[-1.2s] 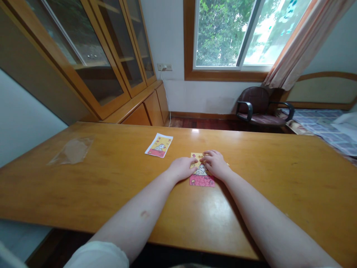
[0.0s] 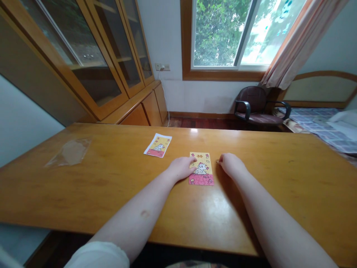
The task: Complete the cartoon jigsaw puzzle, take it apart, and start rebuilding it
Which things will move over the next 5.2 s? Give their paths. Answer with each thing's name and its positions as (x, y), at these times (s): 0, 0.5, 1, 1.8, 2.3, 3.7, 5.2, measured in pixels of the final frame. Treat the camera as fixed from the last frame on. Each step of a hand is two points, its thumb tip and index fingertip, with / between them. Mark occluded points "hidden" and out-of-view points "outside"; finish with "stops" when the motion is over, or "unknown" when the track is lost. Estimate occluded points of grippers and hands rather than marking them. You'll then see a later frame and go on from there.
yellow and pink cartoon jigsaw puzzle: (201, 168) (200, 169) (201, 169) (201, 169) (201, 170) (199, 157) (199, 156)
small yellow jigsaw piece: (218, 161) (208, 160) (202, 160) hidden hidden hidden hidden
left hand: (196, 168)/(196, 161) (196, 168)/(196, 161) (196, 169)/(196, 162) (197, 169)/(197, 162) (197, 168)/(197, 162) (197, 168)/(195, 154) (187, 154)/(185, 145)
right hand: (219, 162)/(220, 164) (210, 160)/(210, 160) (204, 160)/(204, 164) (200, 165)/(199, 157) (199, 164)/(200, 157) (203, 170)/(203, 156) (212, 154)/(219, 145)

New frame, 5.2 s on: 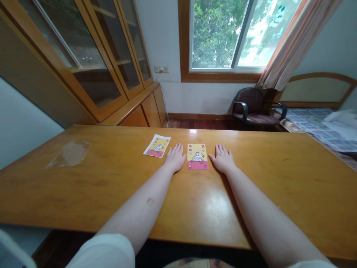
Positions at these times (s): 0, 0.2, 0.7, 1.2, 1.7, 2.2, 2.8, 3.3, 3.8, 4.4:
yellow and pink cartoon jigsaw puzzle: (197, 156) (197, 156) (197, 156) (197, 156) (196, 157) (195, 161) (197, 162) stops
left hand: (185, 154)/(183, 145) (185, 154)/(183, 145) (185, 153)/(183, 145) (185, 148)/(184, 144) (190, 149)/(189, 143) (190, 151)/(189, 147) (189, 149)/(190, 148) (189, 146)/(191, 145) (191, 146)/(194, 145) (192, 146)/(193, 145)

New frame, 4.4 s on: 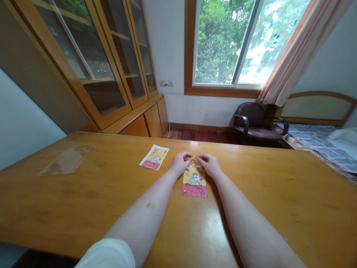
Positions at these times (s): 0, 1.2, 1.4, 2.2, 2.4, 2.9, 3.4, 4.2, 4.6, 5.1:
left hand: (191, 159)/(192, 158) (191, 159)/(192, 158) (192, 159)/(194, 159) (187, 158)/(189, 157) (187, 158)/(189, 157) (193, 167)/(195, 159) (197, 169)/(198, 162) (197, 170)/(199, 165) (196, 168)/(197, 166) (201, 173)/(200, 164)
right hand: (197, 159)/(196, 159) (198, 160)/(197, 159) (197, 160)/(197, 161) (191, 181)/(189, 160) (193, 168)/(195, 157) (193, 171)/(195, 158) (197, 164)/(195, 157) (200, 158)/(199, 153) (200, 158)/(199, 156) (200, 155)/(201, 154)

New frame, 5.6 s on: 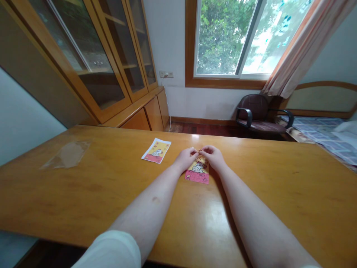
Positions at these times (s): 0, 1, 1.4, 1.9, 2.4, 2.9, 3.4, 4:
left hand: (199, 154)/(199, 155) (203, 172)/(201, 159) (202, 167)/(200, 149) (203, 176)/(202, 162) (204, 175)/(201, 163) (203, 172)/(199, 157) (203, 175)/(200, 158) (204, 174)/(204, 159)
right hand: (200, 152)/(201, 151) (201, 159)/(199, 157) (199, 153)/(202, 151) (203, 151)/(203, 154) (202, 152)/(202, 157) (201, 155)/(199, 156) (200, 161)/(200, 159) (197, 161)/(200, 159)

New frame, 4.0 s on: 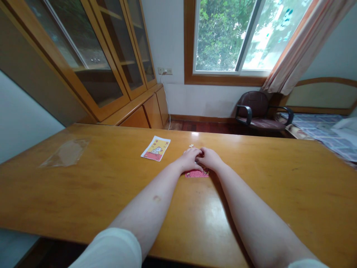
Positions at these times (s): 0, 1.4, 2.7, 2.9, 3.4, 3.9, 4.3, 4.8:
yellow and pink cartoon jigsaw puzzle: (197, 167) (195, 163) (193, 159) (193, 158) (194, 158) (194, 156) (196, 156) (198, 157)
left hand: (203, 171)/(203, 156) (194, 155)/(199, 150) (190, 148)/(193, 147) (190, 148)/(193, 147) (191, 148)/(194, 147) (191, 148)/(194, 148) (195, 161)/(202, 150) (195, 158)/(201, 152)
right hand: (196, 159)/(199, 157) (198, 155)/(199, 151) (193, 167)/(194, 159) (193, 166)/(195, 159) (192, 168)/(194, 159) (196, 161)/(197, 158) (201, 156)/(198, 154) (201, 153)/(199, 154)

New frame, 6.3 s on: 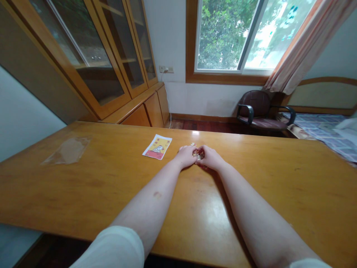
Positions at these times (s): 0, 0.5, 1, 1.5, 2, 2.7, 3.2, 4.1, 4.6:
left hand: (196, 157)/(199, 153) (197, 152)/(201, 149) (198, 153)/(201, 146) (198, 149)/(201, 147) (200, 151)/(201, 150) (201, 158)/(202, 158) (198, 149)/(199, 148) (187, 141)/(190, 142) (188, 140)/(193, 141)
right hand: (196, 163)/(199, 152) (199, 156)/(200, 152) (200, 149)/(201, 148) (201, 147)/(202, 146) (202, 146)/(202, 145) (203, 145)/(203, 147) (198, 150)/(199, 149) (191, 163)/(194, 146) (192, 158)/(200, 144)

